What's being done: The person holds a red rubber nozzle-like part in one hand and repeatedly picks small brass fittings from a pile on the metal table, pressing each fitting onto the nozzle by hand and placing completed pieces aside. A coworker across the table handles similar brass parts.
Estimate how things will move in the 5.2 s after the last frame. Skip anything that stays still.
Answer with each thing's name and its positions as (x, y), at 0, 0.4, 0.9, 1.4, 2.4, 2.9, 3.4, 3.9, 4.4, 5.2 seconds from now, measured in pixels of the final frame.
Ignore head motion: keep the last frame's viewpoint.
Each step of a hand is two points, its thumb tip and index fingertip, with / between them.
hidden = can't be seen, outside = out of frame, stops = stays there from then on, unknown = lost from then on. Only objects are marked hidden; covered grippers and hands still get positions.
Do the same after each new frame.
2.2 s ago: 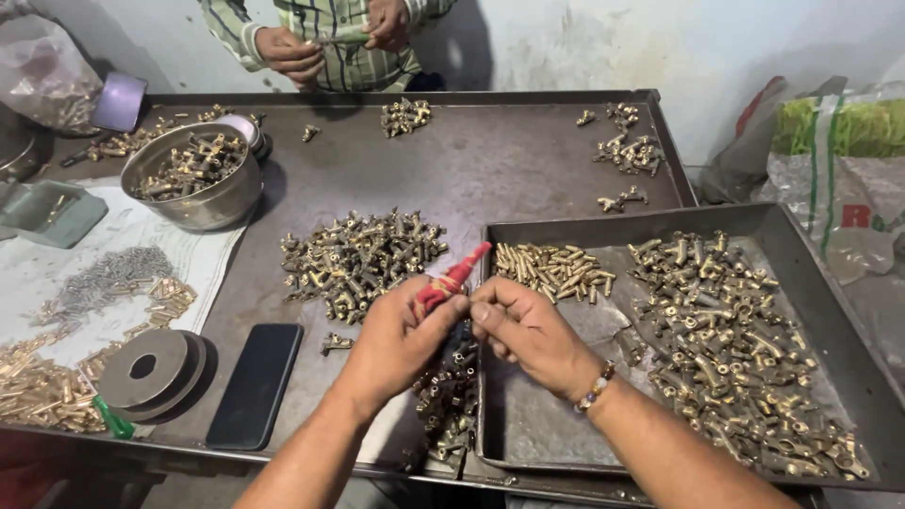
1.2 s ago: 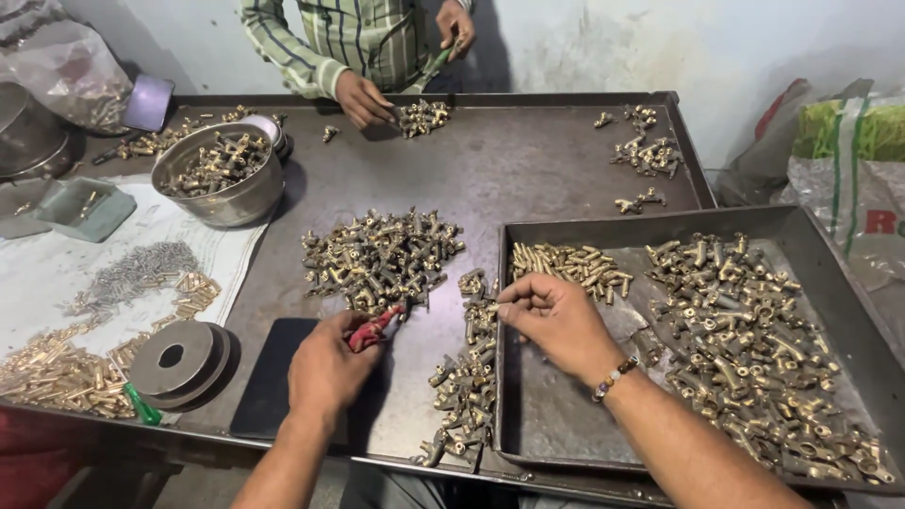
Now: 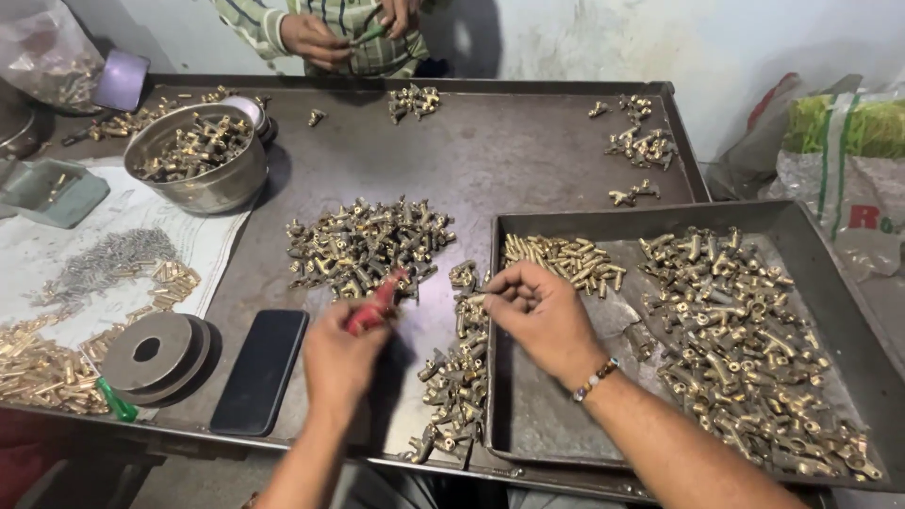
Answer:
red nozzle-tipped tube: (375, 305) (413, 337) (424, 337) (431, 333) (382, 294) (440, 347) (438, 365) (384, 351) (415, 352) (458, 311)
small brass pin: (477, 298) (476, 300) (458, 326) hidden hidden hidden hidden hidden hidden hidden
small brass pin: hidden hidden hidden hidden hidden hidden hidden (469, 389) (499, 370) (501, 367)
left hand: (391, 326)/(374, 311) (419, 352)/(407, 334) (441, 357)/(432, 345) (450, 352)/(440, 342) (398, 313)/(391, 310) (448, 363)/(428, 350) (457, 393)/(453, 387) (402, 371)/(402, 365) (428, 368)/(414, 362) (460, 337)/(442, 332)
right hand: (487, 302)/(489, 294) (483, 304)/(487, 296) (468, 330)/(471, 322) (475, 335)/(463, 321) (555, 301)/(570, 292) (471, 365)/(458, 355) (485, 358)/(485, 381) (488, 398)/(479, 379) (510, 376)/(507, 367) (512, 375)/(509, 364)

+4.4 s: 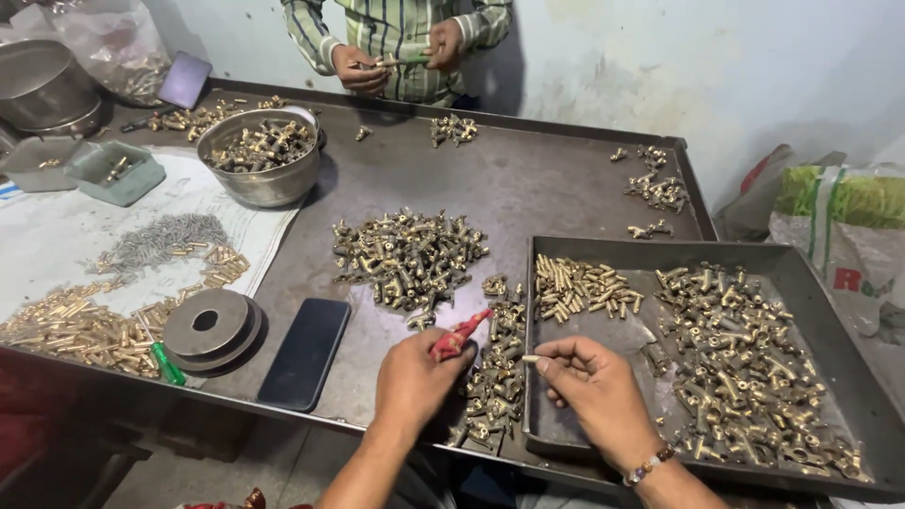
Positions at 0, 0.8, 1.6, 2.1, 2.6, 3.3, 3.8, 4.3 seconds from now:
red nozzle-tipped tube: (457, 338) (490, 311) (499, 363) (496, 361) (452, 328) (416, 281) (518, 313) (521, 331)
left hand: (469, 352)/(454, 348) (492, 333)/(473, 329) (513, 378)/(506, 355) (508, 378)/(500, 356) (466, 341)/(456, 327) (433, 292)/(409, 302) (524, 340)/(506, 329) (536, 350)/(531, 350)
right hand: (542, 364)/(538, 358) (545, 363)/(541, 356) (544, 361)/(541, 353) (534, 363)/(527, 349) (531, 355)/(525, 322) (563, 318)/(568, 311) (546, 344)/(540, 339) (556, 367)/(547, 363)

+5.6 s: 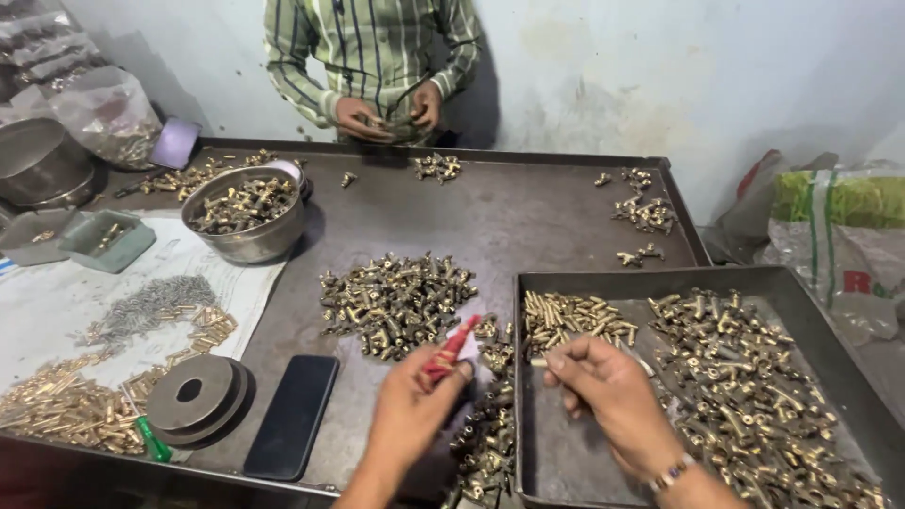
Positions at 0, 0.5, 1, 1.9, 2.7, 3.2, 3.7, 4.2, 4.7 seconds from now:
red nozzle-tipped tube: (448, 351) (470, 359) (488, 366) (487, 362) (469, 379) (474, 384) (485, 391) (470, 360) (403, 306)
small brass pin: (540, 363) (520, 363) (521, 366) (522, 362) (509, 375) (514, 383) hidden hidden hidden
left hand: (460, 378)/(456, 372) (465, 375)/(461, 363) (488, 385)/(489, 362) (489, 379)/(475, 367) (487, 394)/(481, 381) (490, 398)/(481, 385) (502, 405)/(489, 382) (483, 378)/(466, 372) (417, 318)/(389, 319)
right hand: (557, 361)/(552, 364) (529, 371)/(529, 359) (527, 371)/(528, 362) (530, 367)/(532, 359) (521, 376)/(513, 366) (527, 383)/(520, 373) (529, 403)/(524, 389) (566, 377)/(562, 347) (552, 372)/(563, 354)

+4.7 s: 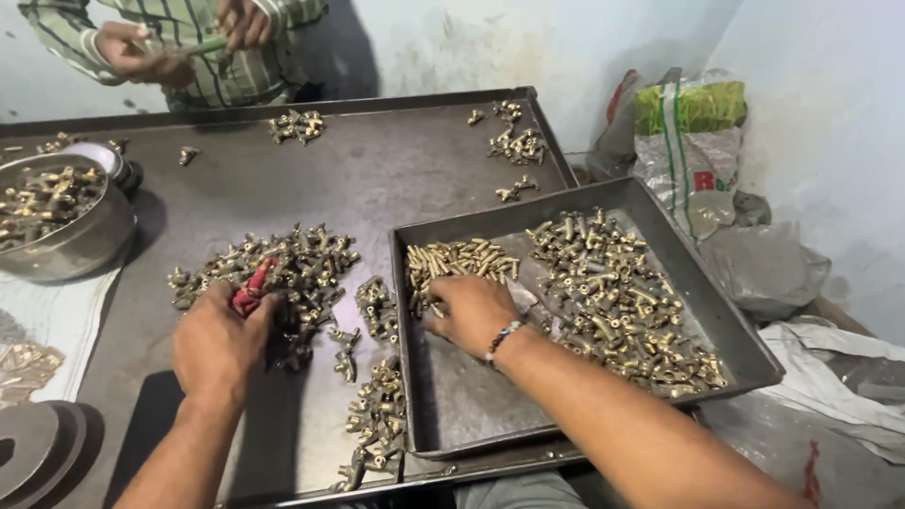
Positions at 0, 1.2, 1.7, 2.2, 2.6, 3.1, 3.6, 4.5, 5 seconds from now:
red nozzle-tipped tube: (253, 287) (404, 282) (393, 287) (383, 290) (324, 339) (338, 355) (360, 348) (376, 360) (390, 367)
small brass pin: hidden hidden hidden hidden (414, 298) (408, 315) (403, 322) (403, 324) (399, 332)
left hand: (272, 298)/(240, 306) (411, 303)/(398, 282) (407, 308)/(390, 285) (399, 308)/(390, 287) (340, 358)/(318, 344) (355, 370)/(332, 362) (369, 360)/(361, 342) (380, 369)/(372, 342) (375, 393)/(376, 353)
right hand: (428, 323)/(437, 302) (422, 302)/(416, 301) (420, 310)/(421, 329) (417, 311)/(414, 329) (429, 301)/(422, 294) (421, 316)/(414, 308) (415, 316)/(408, 307) (414, 320)/(403, 309) (411, 329)/(398, 315)

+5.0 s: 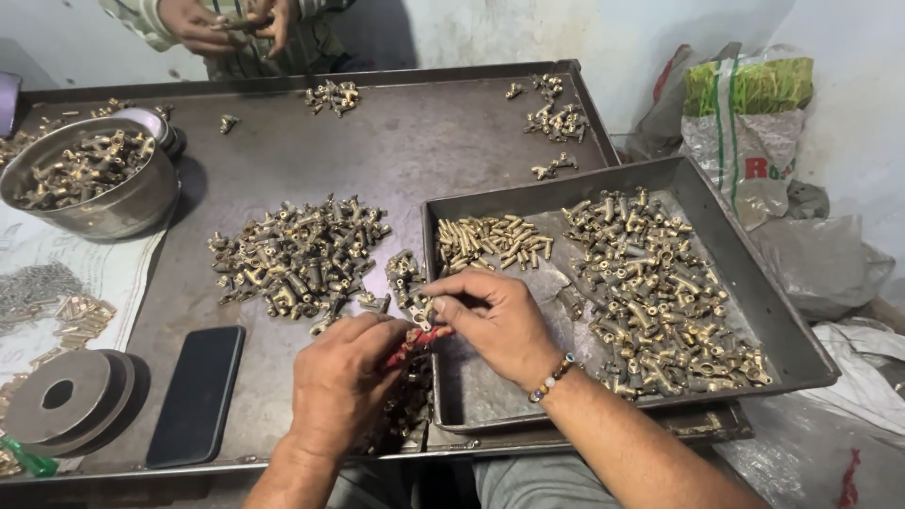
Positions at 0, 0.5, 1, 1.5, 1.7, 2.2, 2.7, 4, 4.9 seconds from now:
red nozzle-tipped tube: (419, 342) (406, 354) (294, 258) (283, 250) (323, 240) (431, 311) (470, 322) (379, 309) (309, 284)
small brass pin: hidden hidden hidden hidden (473, 275) (452, 359) hidden (484, 327) hidden
left hand: (403, 367)/(405, 327) (403, 373)/(405, 334) (296, 271)/(278, 261) (297, 261)/(277, 260) (339, 259)/(328, 249) (446, 328)/(435, 339) (487, 341)/(463, 309) (401, 323)/(394, 329) (337, 298)/(336, 309)
right hand: (441, 305)/(429, 291) (434, 331)/(415, 317) (536, 252)/(530, 234) (526, 266)/(521, 260) (475, 269)/(475, 276) (462, 371)/(458, 357) (500, 338)/(481, 350) (495, 337)/(499, 320) (485, 290)/(481, 257)

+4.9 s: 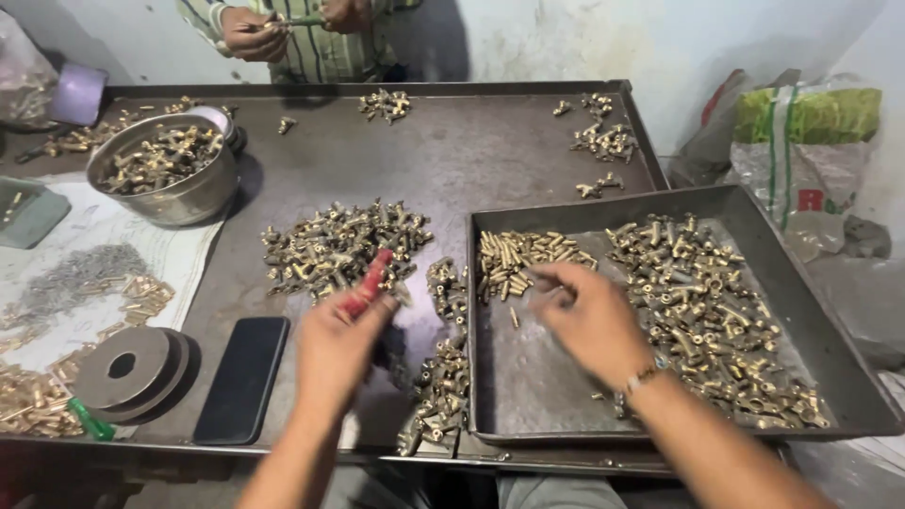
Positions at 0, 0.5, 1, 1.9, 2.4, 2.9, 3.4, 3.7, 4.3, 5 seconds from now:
red nozzle-tipped tube: (366, 286) (306, 233) (361, 221) (463, 274) (407, 329) (448, 289) (450, 317) (446, 291) (449, 306) (419, 321)
small brass pin: hidden hidden (498, 278) (492, 309) (511, 299) (505, 306) (502, 311) (498, 310) (499, 315) (485, 314)
left hand: (391, 301)/(388, 312) (321, 246)/(306, 248) (390, 245)/(372, 231) (476, 303)/(466, 273) (423, 347)/(401, 341) (438, 308)/(445, 274) (443, 326)/(443, 315) (436, 310)/(437, 287) (442, 318)/(440, 305) (422, 336)/(412, 323)
right hand: (534, 304)/(531, 271) (530, 294)/(536, 281) (515, 284)/(514, 278) (501, 312)/(493, 321) (521, 304)/(514, 292) (512, 312)/(514, 302) (508, 316)/(510, 307) (506, 317)/(508, 306) (505, 318)/(508, 309) (496, 317)/(495, 308)

